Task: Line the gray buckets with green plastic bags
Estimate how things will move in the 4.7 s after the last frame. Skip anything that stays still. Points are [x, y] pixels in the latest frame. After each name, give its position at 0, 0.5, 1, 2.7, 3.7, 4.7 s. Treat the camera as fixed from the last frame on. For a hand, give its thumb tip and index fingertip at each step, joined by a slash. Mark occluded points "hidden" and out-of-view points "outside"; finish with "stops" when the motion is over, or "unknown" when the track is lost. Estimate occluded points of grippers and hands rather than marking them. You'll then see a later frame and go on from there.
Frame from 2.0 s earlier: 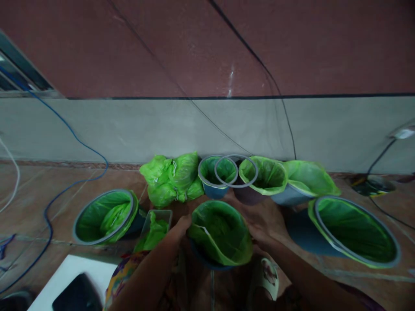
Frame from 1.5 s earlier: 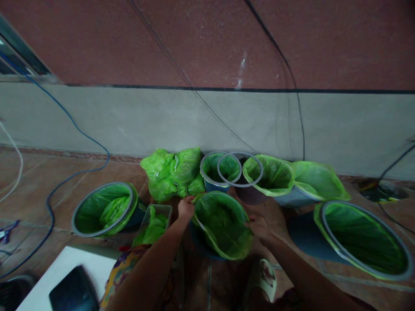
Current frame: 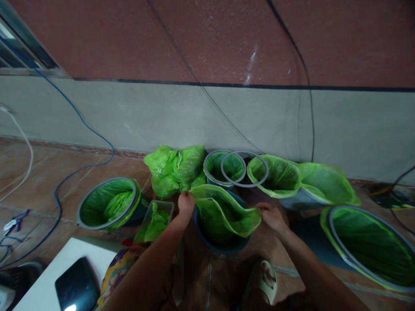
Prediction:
green plastic drawstring bag: [224, 214] [225, 212] [224, 215] [226, 219] [229, 221] [230, 223]
left hand: [190, 196]/[190, 194] [220, 215]/[223, 202] [217, 213]/[212, 216] [197, 206]/[191, 204] [199, 220]/[196, 206] unknown
right hand: [259, 211]/[255, 207] [246, 213]/[244, 205] [247, 214]/[244, 217] [255, 217]/[258, 218] [255, 208]/[253, 205] [242, 215]/[242, 216]

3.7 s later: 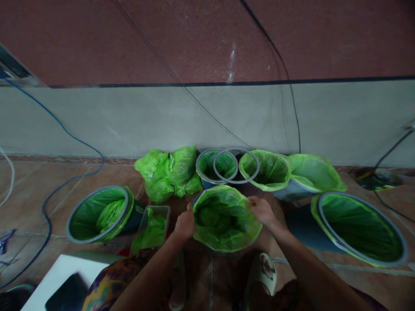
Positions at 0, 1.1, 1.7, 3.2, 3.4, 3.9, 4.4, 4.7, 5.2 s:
green plastic drawstring bag: [224, 219] [225, 221] [221, 210] [220, 207] [220, 207] [220, 207] [217, 209] [215, 209] [204, 226]
right hand: [248, 203]/[246, 201] [235, 212]/[236, 213] [255, 202]/[257, 207] [228, 207]/[227, 211] [226, 212]/[224, 215] [222, 210]/[220, 214] [225, 185]/[223, 179] [222, 186]/[221, 188] [232, 180]/[227, 185]

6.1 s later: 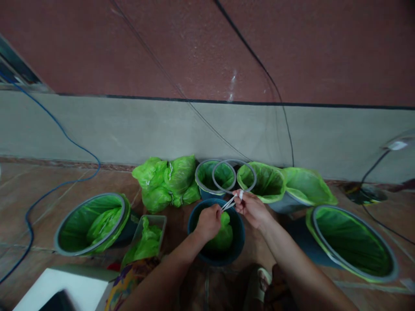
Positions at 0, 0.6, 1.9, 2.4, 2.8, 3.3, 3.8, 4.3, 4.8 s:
green plastic drawstring bag: [222, 234] [223, 241] [219, 240] [219, 239] [217, 237] [218, 238] [218, 241] stops
left hand: [220, 211]/[223, 214] [230, 224]/[232, 233] [223, 212]/[229, 208] [213, 215]/[214, 215] [212, 215]/[213, 221] [224, 214]/[223, 216] [225, 214]/[227, 216] [225, 220]/[224, 217] [217, 218]/[227, 214]
right hand: [237, 191]/[236, 194] [230, 205]/[227, 195] [222, 214]/[220, 216] [238, 214]/[235, 217] [238, 214]/[238, 218] [226, 210]/[229, 218] [224, 213]/[226, 217] [226, 224]/[230, 230] [227, 218]/[227, 221]

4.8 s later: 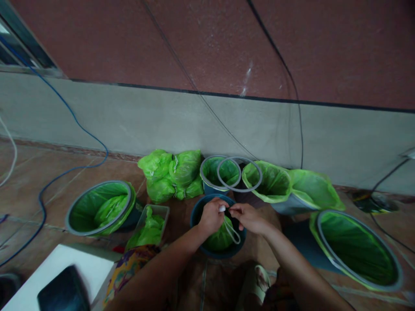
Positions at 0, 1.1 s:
left hand: [220, 212]/[230, 209] [225, 201]/[222, 201]
right hand: [230, 213]/[229, 217] [233, 205]/[230, 209]

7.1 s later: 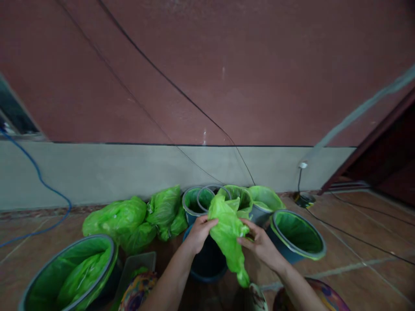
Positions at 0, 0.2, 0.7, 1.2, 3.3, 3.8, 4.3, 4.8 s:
green plastic drawstring bag: [228, 232] [245, 244] [339, 249] [360, 233] [300, 230] [306, 247] [310, 279] [299, 268]
left hand: [220, 220]/[221, 221] [223, 224]/[224, 225] [287, 247]/[284, 219] unknown
right hand: [239, 239]/[236, 221] [254, 229]/[251, 225] [287, 233]/[278, 231] [370, 258]/[351, 247] [389, 308]/[375, 295] [402, 290]/[385, 274] unknown

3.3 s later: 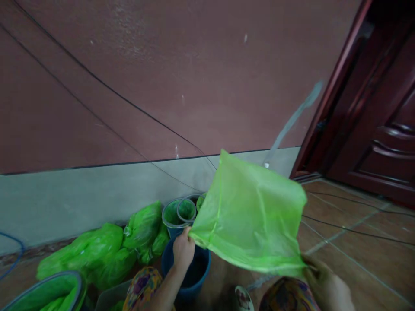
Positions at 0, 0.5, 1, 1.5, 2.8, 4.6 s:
green plastic drawstring bag: [252, 216] [255, 228] [255, 252] [251, 246] [242, 222] [213, 272]
left hand: [192, 233]/[195, 225] [201, 251]/[207, 248] [226, 269]/[226, 254] [204, 234]/[205, 234] [186, 224]/[186, 221] [190, 255]/[189, 253]
right hand: [309, 260]/[304, 254] [308, 241]/[303, 234] unknown

